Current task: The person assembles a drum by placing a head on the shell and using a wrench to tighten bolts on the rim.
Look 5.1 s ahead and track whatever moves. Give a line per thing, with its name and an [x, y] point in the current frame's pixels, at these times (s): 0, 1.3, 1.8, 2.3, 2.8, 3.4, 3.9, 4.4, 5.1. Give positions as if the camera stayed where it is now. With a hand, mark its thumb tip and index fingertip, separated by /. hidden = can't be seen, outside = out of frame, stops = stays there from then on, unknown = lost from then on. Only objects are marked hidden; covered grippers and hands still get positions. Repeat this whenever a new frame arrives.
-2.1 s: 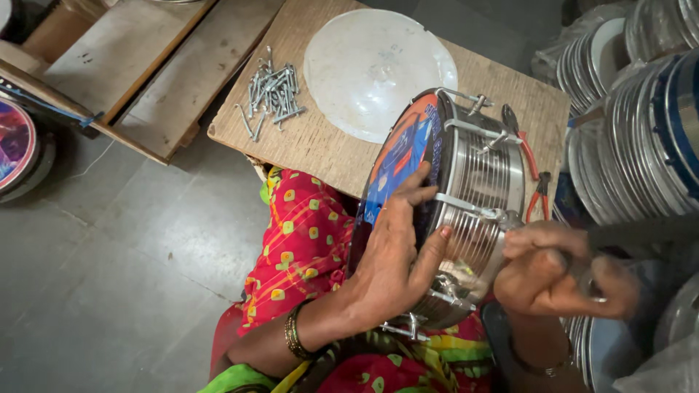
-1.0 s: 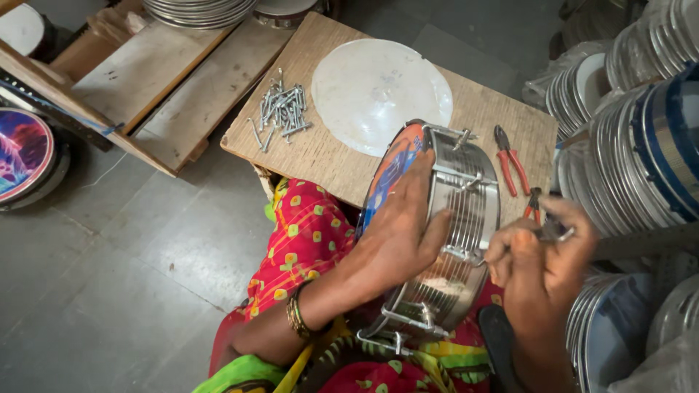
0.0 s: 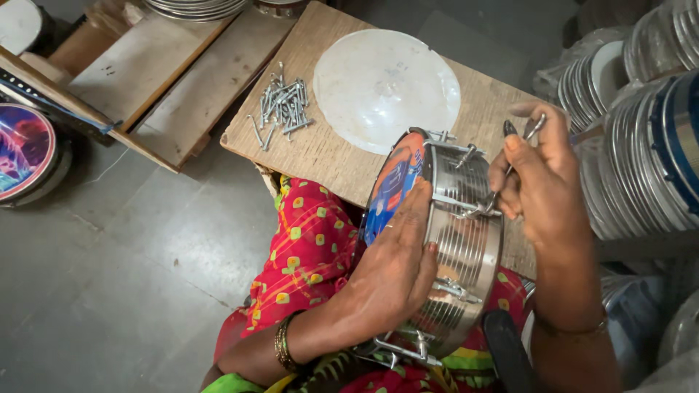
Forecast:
steel wrench: [514, 162] [545, 217] [519, 174] [532, 183] [572, 210] [542, 196] [558, 195] [521, 169] [530, 216]
left hand: [430, 248]/[416, 187] [430, 259]/[418, 193] [428, 262]/[417, 195] [430, 257]/[417, 192] [430, 264]/[416, 197] [430, 258]/[418, 191] [430, 259]/[417, 195] [430, 255]/[417, 190] [400, 227]/[394, 189]
right hand: [512, 137]/[511, 112] [546, 203]/[566, 190] [525, 138]/[529, 111] [536, 166]/[550, 141] [571, 189]/[603, 162] [542, 177]/[568, 146] [557, 179]/[584, 145] [520, 146]/[525, 116] [521, 218]/[515, 207]

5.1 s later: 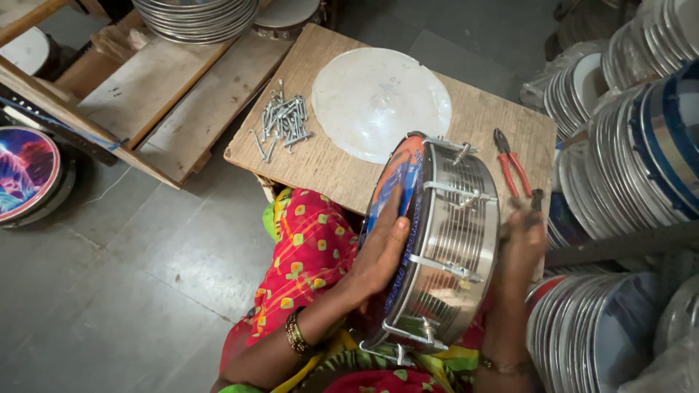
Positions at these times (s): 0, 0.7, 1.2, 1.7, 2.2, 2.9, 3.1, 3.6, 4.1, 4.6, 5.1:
chrome drum with printed head: [434, 242] [443, 219] [432, 205] [431, 191] [436, 194] [436, 197] [434, 197] [434, 197] [434, 197] [432, 195] [438, 196]
steel wrench: [524, 213] [510, 201] [501, 193] [502, 200] [599, 219] [587, 224] [598, 198] [549, 148] [525, 146] [555, 191] [546, 143]
left hand: [402, 219]/[394, 187] [390, 194]/[383, 169] [386, 168]/[386, 149] [413, 173]/[392, 117] [427, 185]/[403, 166] [432, 190]/[409, 157] [428, 189]/[405, 160] [435, 198]/[416, 167] [434, 199]/[415, 169] [430, 188]/[408, 159] [434, 191]/[410, 165]
right hand: [516, 214]/[510, 205] [470, 262]/[447, 243] [488, 188]/[475, 181] [505, 179]/[490, 172] [600, 217]/[581, 201] [594, 206]/[574, 186] [618, 181]/[598, 172] [552, 114]/[572, 98] [521, 121]/[533, 97] [569, 187]/[588, 176] [554, 110]/[569, 98]

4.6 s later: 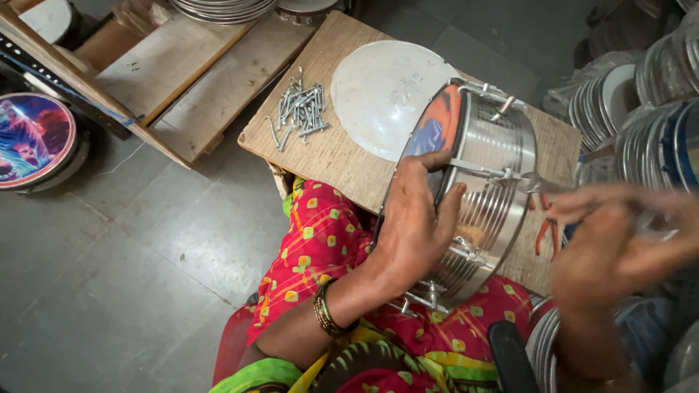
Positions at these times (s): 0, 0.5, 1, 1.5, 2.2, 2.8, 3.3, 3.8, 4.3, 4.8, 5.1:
steel wrench: [595, 202] [588, 150] [571, 150] [594, 162] [518, 225] [620, 180] [563, 224] [545, 145] [545, 221] [592, 150] [548, 222]
left hand: [459, 187]/[440, 155] [463, 191]/[441, 161] [458, 186]/[430, 162] [458, 187]/[438, 168] [462, 186]/[444, 166] [461, 187]/[440, 159] [457, 190]/[443, 145] [454, 202]/[445, 155] [454, 201]/[445, 156] [449, 196]/[438, 151] [455, 197]/[447, 151]
right hand: [610, 199]/[635, 188] [602, 116]/[620, 105] [581, 126]/[593, 105] [615, 142]/[631, 127] [515, 228]/[512, 235] [638, 173]/[657, 150] [561, 217]/[586, 213] [542, 114]/[534, 99] [552, 211]/[571, 205] [607, 118]/[632, 85] [546, 211]/[571, 203]

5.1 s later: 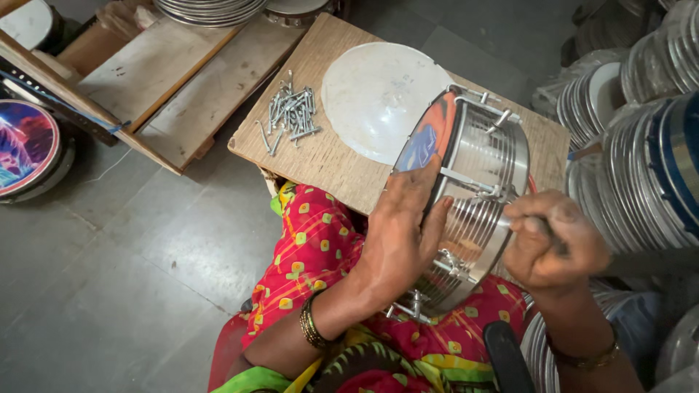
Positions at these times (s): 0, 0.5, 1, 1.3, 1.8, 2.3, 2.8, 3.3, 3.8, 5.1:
steel wrench: [535, 224] [560, 151] [530, 213] [525, 137] [553, 206] [542, 161] [577, 212] [552, 161] [537, 242] [551, 167]
left hand: [444, 202]/[434, 156] [437, 205]/[428, 161] [442, 200]/[434, 155] [441, 199]/[430, 155] [441, 202]/[433, 156] [435, 203]/[429, 161] [439, 210]/[431, 164] [450, 219]/[441, 170] [443, 213]/[436, 165] [448, 235]/[444, 190]
right hand: [534, 213]/[556, 205] [569, 123]/[590, 90] [533, 196]/[551, 188] [521, 106]/[514, 90] [554, 185]/[573, 168] [555, 130]/[563, 105] [585, 200]/[634, 181] [557, 132]/[555, 107] [553, 225]/[593, 206] [551, 137]/[543, 118]

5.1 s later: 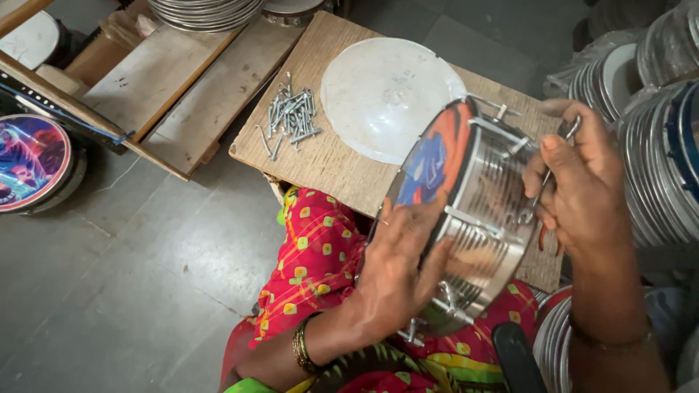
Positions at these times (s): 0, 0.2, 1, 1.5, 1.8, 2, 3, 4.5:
steel wrench: [553, 167] [573, 178] [564, 183] [560, 258] [558, 241] [573, 196] [552, 181] [616, 240]
left hand: [445, 242]/[439, 196] [449, 241]/[444, 193] [458, 245]/[450, 195] [446, 228]/[436, 179] [444, 230]/[435, 179] [452, 235]/[441, 183] [447, 224]/[437, 175] [445, 206]/[435, 158]
right hand: [551, 136]/[543, 115] [595, 138]/[593, 112] [566, 152]/[573, 117] [555, 254]/[598, 248] [557, 231]/[591, 213] [585, 163]/[612, 131] [559, 146]/[580, 109] [626, 232]/outside

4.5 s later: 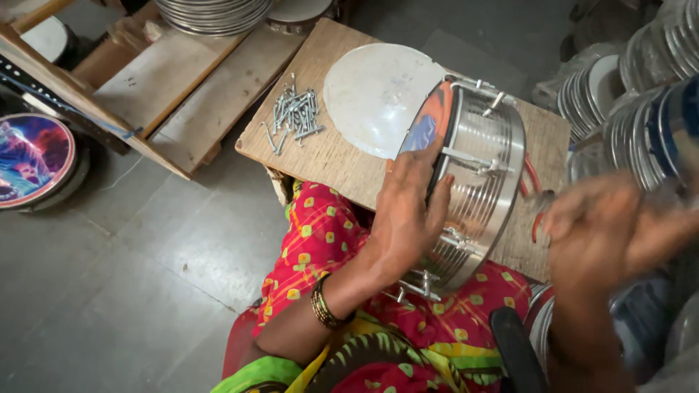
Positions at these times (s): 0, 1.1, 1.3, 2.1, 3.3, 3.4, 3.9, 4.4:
chrome drum with printed head: [454, 186] [452, 186] [453, 185] [461, 185] [464, 183] stops
steel wrench: [601, 202] [526, 211] [568, 260] [539, 229] [532, 278] [526, 281] [529, 222] [529, 282]
left hand: [446, 179]/[437, 134] [465, 179]/[453, 134] [463, 181]/[453, 138] [474, 189]/[466, 143] [467, 183]/[456, 141] [472, 181]/[461, 137] [477, 193]/[470, 147] [469, 186]/[460, 141]
right hand: [609, 194]/[678, 158] [536, 187]/[547, 155] [570, 249]/[618, 224] [553, 205]/[568, 170] [521, 268]/[561, 262] [520, 269]/[555, 270] [525, 205]/[533, 172] [518, 276]/[548, 273]

